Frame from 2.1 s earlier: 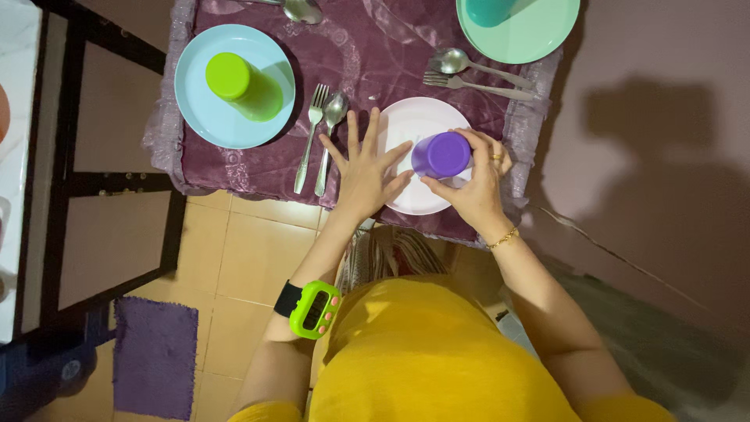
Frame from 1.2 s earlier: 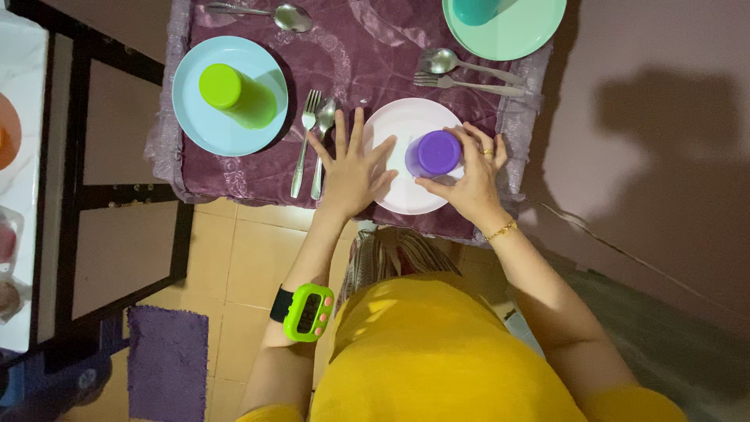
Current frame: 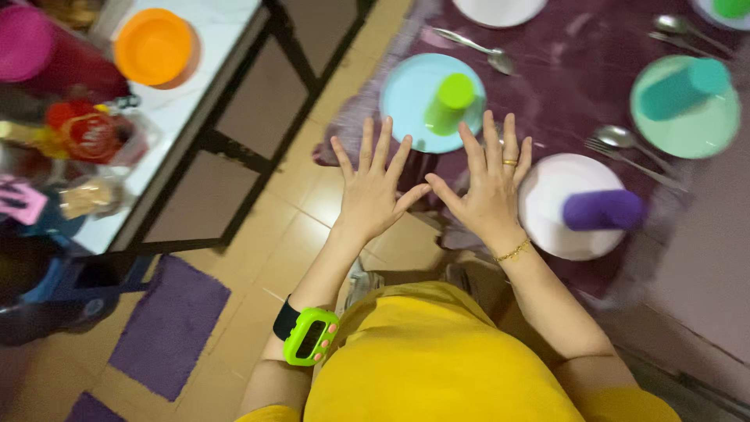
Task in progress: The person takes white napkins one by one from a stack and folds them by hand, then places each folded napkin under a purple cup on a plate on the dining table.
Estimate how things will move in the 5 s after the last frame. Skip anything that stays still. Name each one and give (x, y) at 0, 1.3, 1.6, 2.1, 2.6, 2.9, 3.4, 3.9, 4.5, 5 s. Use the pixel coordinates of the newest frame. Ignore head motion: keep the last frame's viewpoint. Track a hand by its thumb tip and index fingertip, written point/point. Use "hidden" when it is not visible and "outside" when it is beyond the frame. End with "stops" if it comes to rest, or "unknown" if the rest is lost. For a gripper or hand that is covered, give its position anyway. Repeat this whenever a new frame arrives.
left hand: (429, 189)/(406, 136) outside outside outside outside outside outside outside outside outside
right hand: (428, 180)/(465, 125) outside outside outside outside outside outside outside outside outside

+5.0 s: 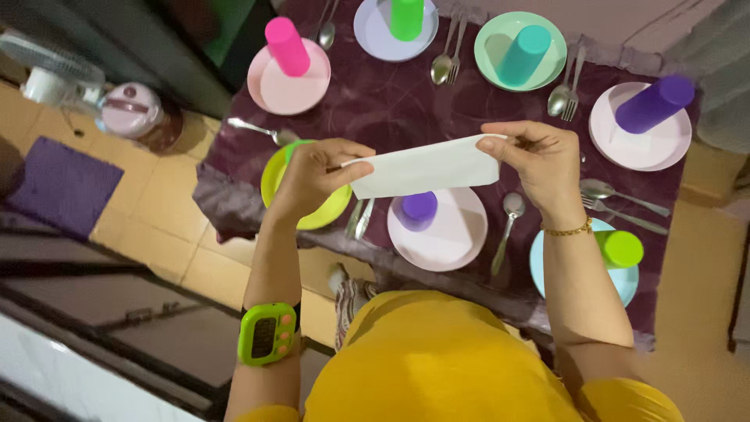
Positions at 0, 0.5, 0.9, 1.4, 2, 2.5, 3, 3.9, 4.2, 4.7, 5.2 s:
white paper napkin: (424, 168) (360, 123) (355, 133) (355, 143) (212, 92) (157, 78) (156, 76) (228, 182) (305, 251) (419, 339) (543, 348)
left hand: (370, 168)/(370, 154) (320, 126)/(336, 102) (325, 127)/(340, 103) (333, 128)/(349, 125) (236, 74)/(244, 72) (172, 57)/(182, 56) (167, 50)/(184, 54) (244, 165)/(277, 135) (317, 235)/(348, 203) (392, 320)/(409, 293) (536, 319)/(538, 312)
right hand: (484, 144)/(486, 126) (384, 118)/(386, 106) (369, 115)/(369, 106) (387, 107)/(392, 93) (210, 81)/(205, 71) (118, 101)/(107, 92) (124, 98)/(113, 84) (248, 176)/(258, 178) (344, 246)/(349, 243) (477, 370)/(483, 360) (604, 389)/(605, 379)

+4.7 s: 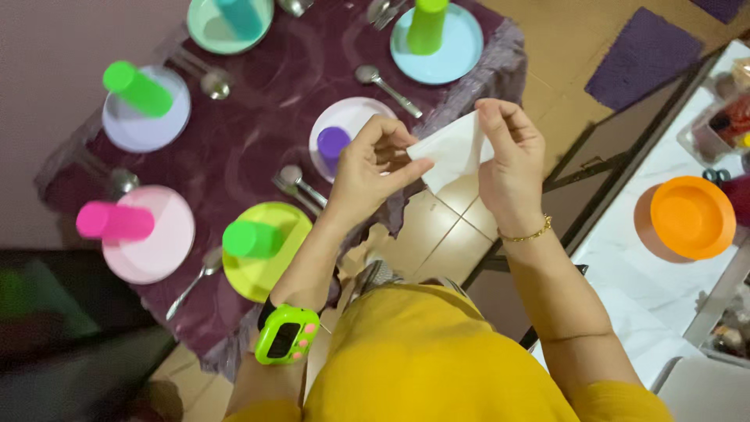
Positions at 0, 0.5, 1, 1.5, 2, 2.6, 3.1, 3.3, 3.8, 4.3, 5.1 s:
white paper napkin: (451, 150) (488, 56) (460, 14) outside outside (407, 18) (298, 167) (265, 205) (188, 203) (144, 168) (120, 262)
left hand: (428, 165)/(410, 142) (464, 50)/(459, 47) outside outside outside (417, 32)/(397, 24) (304, 186)/(291, 161) (268, 229)/(256, 202) (200, 219)/(164, 207) (148, 186)/(107, 183) (109, 273)/(103, 259)
right hand: (490, 109)/(483, 105) (530, 20)/(524, 20) outside outside outside (440, 13)/outside (338, 157)/(331, 156) (309, 194)/(297, 195) (235, 186)/(221, 192) (185, 169)/(159, 152) (140, 245)/(130, 235)

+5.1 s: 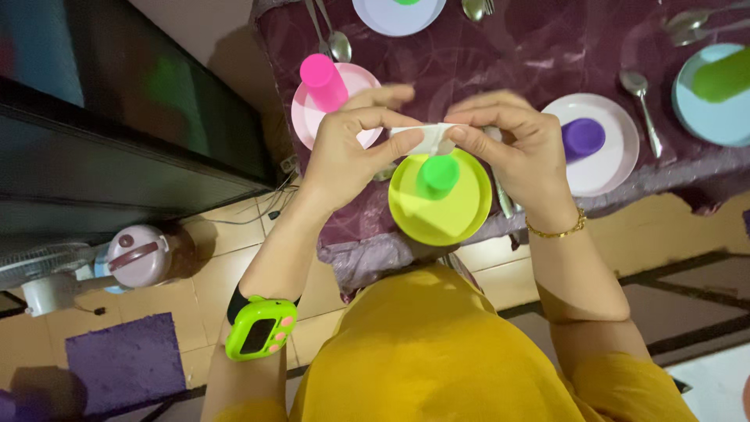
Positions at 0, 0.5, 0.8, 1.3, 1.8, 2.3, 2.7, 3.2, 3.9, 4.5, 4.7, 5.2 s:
white paper napkin: (427, 138) (400, 173) (445, 161) (613, 159) (695, 152) (659, 145) (504, 179) (364, 210) (341, 153) (311, 151) (303, 156) (318, 146)
left hand: (414, 143)/(416, 127) (410, 178)/(396, 147) (453, 174)/(454, 134) (632, 140)/(631, 133) (724, 118)/(718, 115) (659, 131)/(652, 120) (499, 181)/(487, 158) (348, 209)/(347, 196) (330, 164)/(322, 135) (299, 130)/(305, 130) (295, 134)/(299, 133) (313, 159)/(317, 137)
right hand: (454, 135)/(453, 120) (429, 164)/(428, 142) (471, 181)/(473, 166) (642, 160)/(637, 143) (726, 137)/(735, 119) (694, 123)/(679, 113) (528, 156)/(520, 152) (382, 202)/(381, 194) (362, 142)/(362, 139) (332, 156)/(336, 149) (327, 164)/(333, 157) (317, 172)/(330, 160)

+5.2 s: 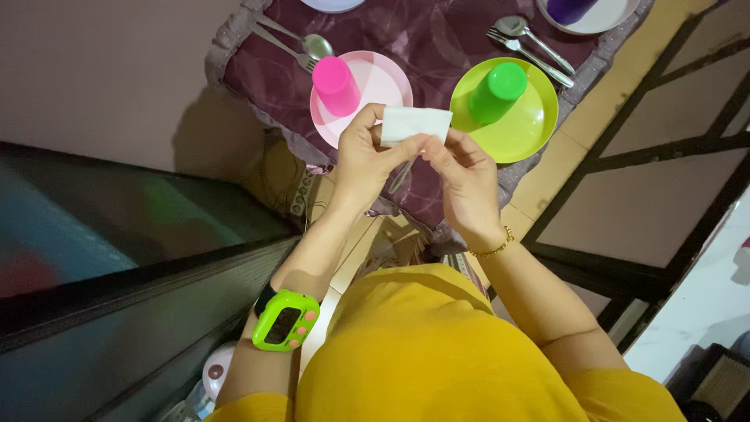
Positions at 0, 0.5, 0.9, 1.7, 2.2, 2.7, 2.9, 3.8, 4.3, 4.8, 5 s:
purple plastic cup: (571, 9) (571, 9) (571, 9) (571, 9) (571, 9) outside (567, 2) outside outside stops
white paper napkin: (416, 125) (431, 121) (455, 129) (622, 88) (627, 40) outside outside outside outside outside outside
left hand: (420, 139)/(405, 120) (440, 114)/(424, 87) (465, 116)/(468, 109) (629, 72)/(623, 70) (631, 27)/(623, 30) outside (615, 6)/outside outside outside outside outside
right hand: (434, 147)/(432, 131) (455, 131)/(456, 114) (484, 119)/(477, 113) (654, 84)/(645, 79) (666, 22)/(652, 22) outside outside outside outside outside outside

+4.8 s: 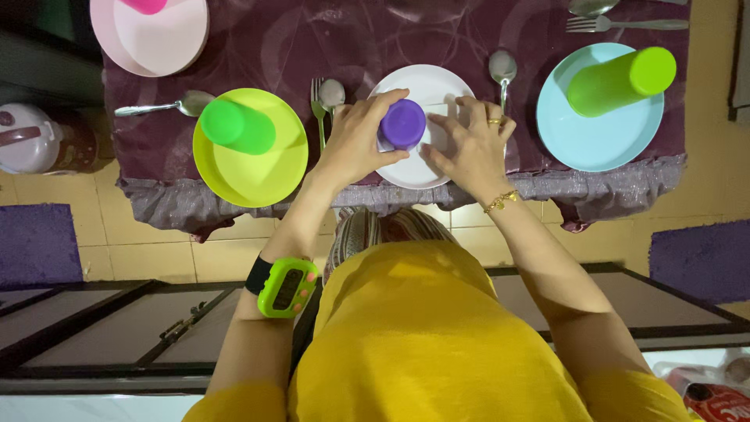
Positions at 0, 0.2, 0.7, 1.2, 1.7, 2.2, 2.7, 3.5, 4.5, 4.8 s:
white paper napkin: hidden hidden hidden hidden hidden hidden outside outside outside (642, 409)
left hand: (405, 161)/(402, 93) (404, 161)/(401, 86) (392, 169)/(406, 71) (454, 227)/(494, 176) (529, 355)/(572, 334) (541, 415)/(580, 406) outside outside outside (632, 405)/(629, 398)
right hand: (425, 153)/(433, 119) (422, 153)/(440, 101) (421, 147)/(437, 88) (464, 204)/(511, 191) (539, 336)/(574, 345) (549, 399)/(579, 411) outside outside outside (628, 416)/(654, 414)

